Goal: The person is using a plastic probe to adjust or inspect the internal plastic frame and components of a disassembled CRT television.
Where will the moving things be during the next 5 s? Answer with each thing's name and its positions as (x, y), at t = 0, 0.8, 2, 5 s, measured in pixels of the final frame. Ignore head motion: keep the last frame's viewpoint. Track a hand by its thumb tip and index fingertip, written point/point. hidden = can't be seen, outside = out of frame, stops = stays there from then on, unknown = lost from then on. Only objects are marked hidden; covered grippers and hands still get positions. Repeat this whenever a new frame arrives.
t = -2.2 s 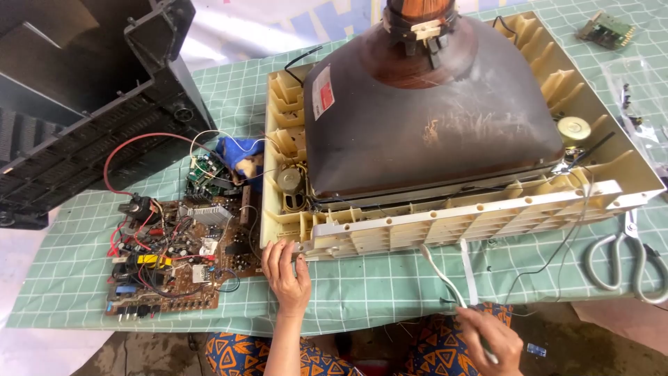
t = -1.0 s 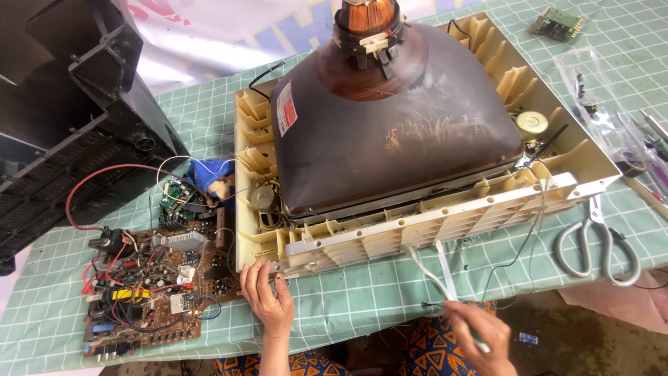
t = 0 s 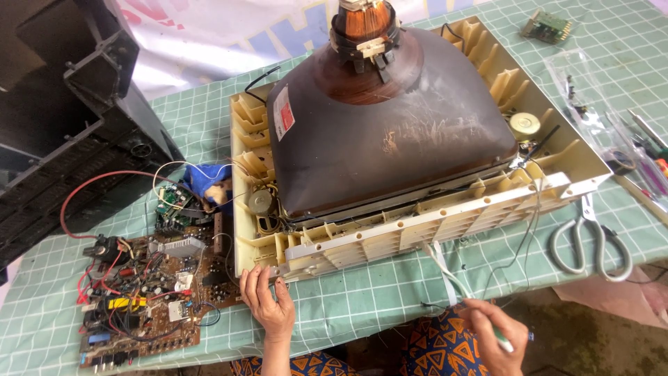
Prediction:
green and white toothbrush: (467, 296) (470, 293) (478, 294) (443, 293)
left hand: (278, 282)/(267, 270) (278, 282)/(267, 269) (278, 281)/(267, 268) (263, 354)/(284, 336)
right hand: (475, 312)/(469, 301) (477, 310)/(470, 299) (490, 310)/(481, 299) (452, 310)/(443, 300)

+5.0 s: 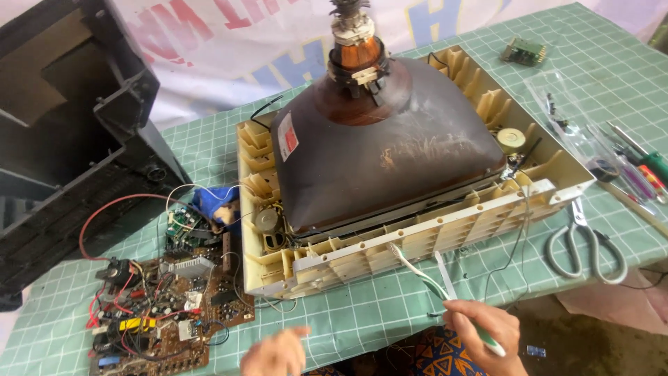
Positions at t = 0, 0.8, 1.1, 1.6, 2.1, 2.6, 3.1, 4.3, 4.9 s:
green and white toothbrush: (447, 299) (429, 302) (453, 301) (447, 302) (398, 313) (418, 311) (424, 309) (412, 316) (420, 309)
left hand: (275, 365)/(294, 349) (309, 302)/(285, 293) (311, 300)/(289, 288) stops
right hand: (456, 315)/(447, 305) (448, 311)/(433, 309) (469, 314)/(454, 310) (465, 317)/(450, 316) (414, 327)/(402, 329) (432, 326)/(420, 325) (440, 328)/(425, 329) (425, 328)/(414, 330) (435, 321)/(419, 323)

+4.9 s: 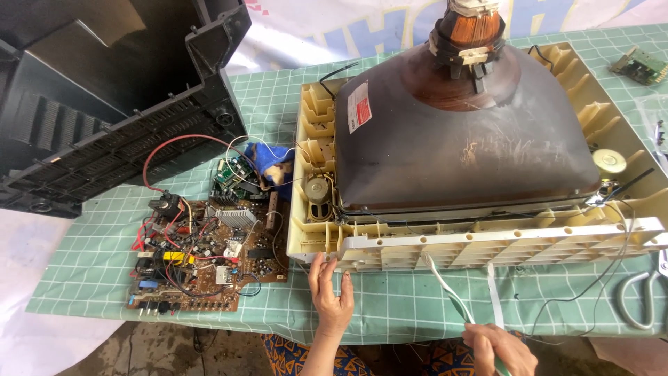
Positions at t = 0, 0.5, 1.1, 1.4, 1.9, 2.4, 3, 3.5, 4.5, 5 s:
green and white toothbrush: (469, 316) (480, 316) (534, 330) (506, 318) (550, 329) (582, 327) (589, 327) (597, 322) (620, 329) (610, 322)
right hand: (486, 333)/(463, 329) (499, 332)/(480, 326) (552, 348)/(532, 339) (525, 336)/(508, 331) (567, 347)/(549, 337) (599, 344)/(580, 334) (610, 344)/(591, 333) (619, 342)/(603, 330) (637, 351)/(617, 336) (618, 342)/(607, 330)

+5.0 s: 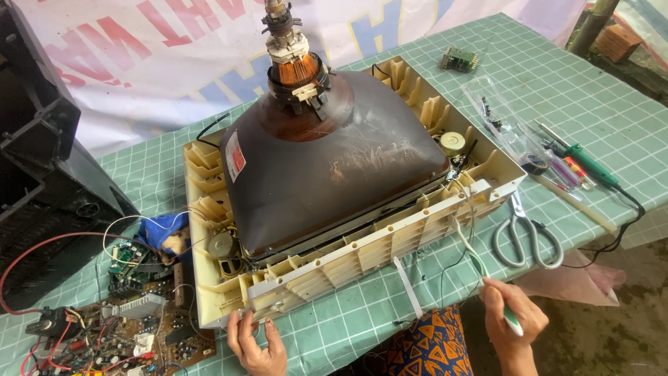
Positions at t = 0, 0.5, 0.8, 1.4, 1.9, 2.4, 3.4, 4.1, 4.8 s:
green and white toothbrush: (485, 274) (481, 273) (474, 275) (466, 275) (459, 288) (494, 260) (497, 258) (506, 266) (496, 264)
right hand: (494, 288)/(487, 281) (485, 296)/(484, 278) (464, 293)/(475, 284) (464, 299)/(468, 285) (464, 307)/(463, 296) (493, 275)/(495, 265) (502, 274)/(499, 267) (509, 280)/(505, 273) (504, 276)/(495, 274)

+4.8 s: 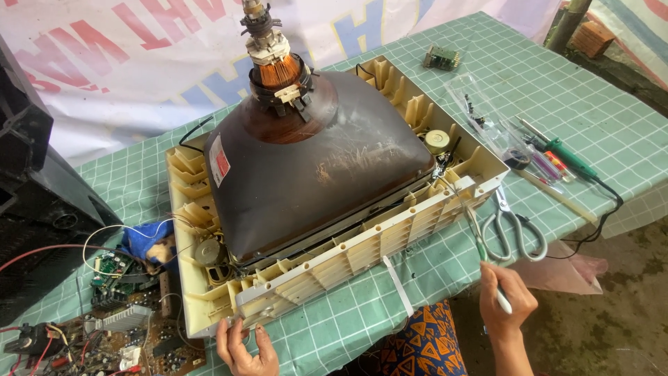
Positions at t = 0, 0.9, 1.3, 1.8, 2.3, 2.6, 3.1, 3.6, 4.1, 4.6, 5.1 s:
green and white toothbrush: (484, 258) (475, 253) (468, 273) (457, 272) (432, 291) (439, 289) (428, 290) (434, 297) (429, 295) (443, 295) (447, 303)
left hand: (257, 328)/(238, 322) (256, 328)/(238, 321) (257, 328)/(240, 321) (257, 329)/(240, 321) (257, 327)/(240, 321) (258, 328)/(241, 321) (258, 327)/(241, 321) (259, 327)/(242, 321) (259, 328)/(242, 321) (302, 331)/(288, 324) (394, 285)/(380, 267)
right hand: (492, 269)/(484, 267) (470, 267)/(471, 263) (472, 279)/(468, 280) (458, 284)/(454, 281) (437, 303)/(433, 301) (446, 301)/(440, 298) (430, 303)/(429, 299) (438, 312)/(429, 308) (432, 311)/(425, 306) (453, 309)/(443, 305) (462, 319)/(447, 316)

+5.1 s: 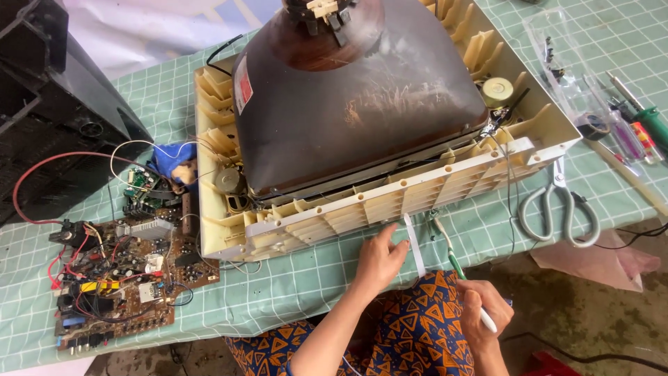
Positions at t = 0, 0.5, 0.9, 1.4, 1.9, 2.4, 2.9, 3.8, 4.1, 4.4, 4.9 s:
green and white toothbrush: (459, 272) (459, 270) (459, 271) (458, 267) (455, 265) (453, 263) (453, 263) (451, 260) stops
flat white plastic strip: (414, 245) (418, 249) (418, 253) (419, 261) (416, 271) (419, 290) (418, 300) (417, 321) (416, 330) (417, 336) (420, 351)
left hand: (406, 243)/(395, 223) (412, 225)/(414, 225) (410, 234)/(414, 242) (408, 264)/(406, 267) (409, 292)/(409, 295) (415, 318)/(413, 321) (415, 331)/(411, 334) (419, 370)/(408, 373) outside outside outside
right hand: (472, 290)/(457, 284) (470, 290)/(456, 285) (468, 288)/(456, 283) (465, 284)/(455, 278) (461, 283)/(452, 277) (459, 281)/(451, 276) (458, 279)/(450, 274) (457, 278)/(449, 272) stops

